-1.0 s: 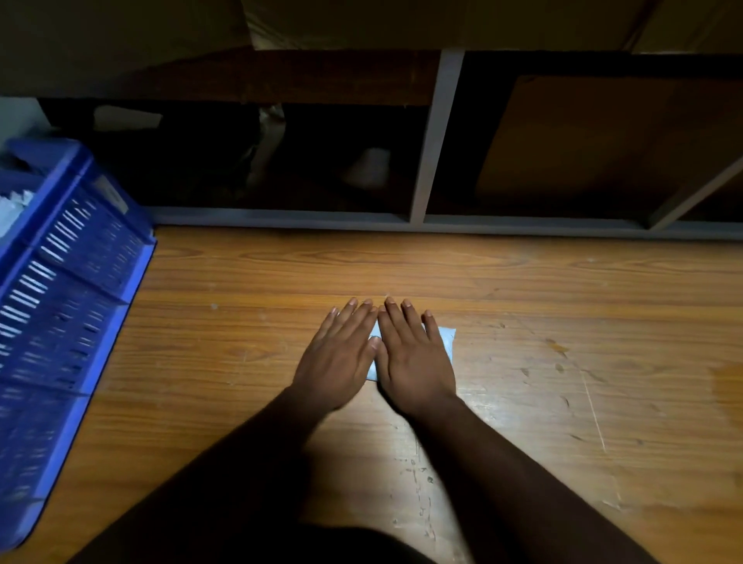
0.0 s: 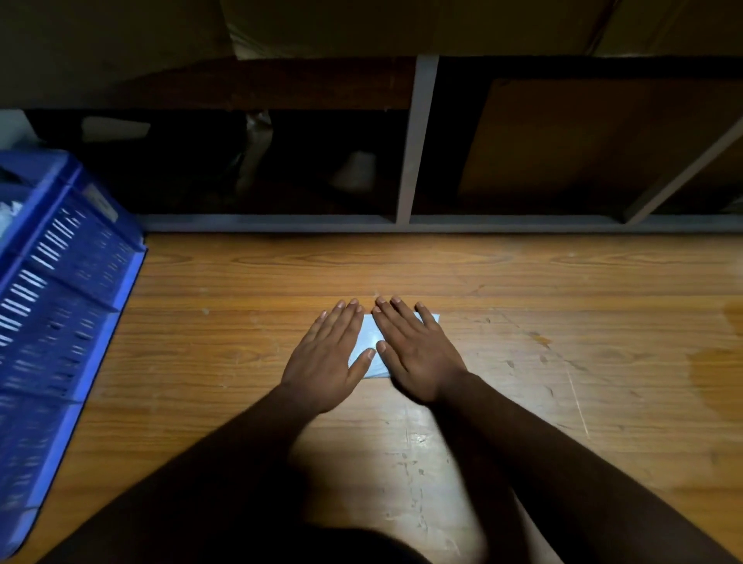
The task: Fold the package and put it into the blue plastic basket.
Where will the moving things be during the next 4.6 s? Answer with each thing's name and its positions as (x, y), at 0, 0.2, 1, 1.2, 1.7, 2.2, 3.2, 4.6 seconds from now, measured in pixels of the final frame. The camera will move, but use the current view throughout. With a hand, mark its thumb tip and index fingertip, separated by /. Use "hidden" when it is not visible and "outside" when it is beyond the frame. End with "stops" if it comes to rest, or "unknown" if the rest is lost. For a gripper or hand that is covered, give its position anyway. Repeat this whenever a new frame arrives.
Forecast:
white plastic mailer package: (376, 344) (380, 343) (378, 344) (378, 344) (376, 342) (383, 343) (316, 365) outside
left hand: (370, 347)/(357, 308) (370, 346)/(354, 302) (370, 337)/(368, 310) (369, 338)/(367, 308) (354, 349)/(341, 310) (374, 359)/(356, 318) (294, 363)/(295, 343) outside
right hand: (384, 341)/(381, 310) (404, 337)/(406, 304) (380, 329)/(380, 301) (380, 329)/(382, 298) (403, 338)/(410, 305) (396, 344)/(405, 307) (347, 366)/(351, 342) outside

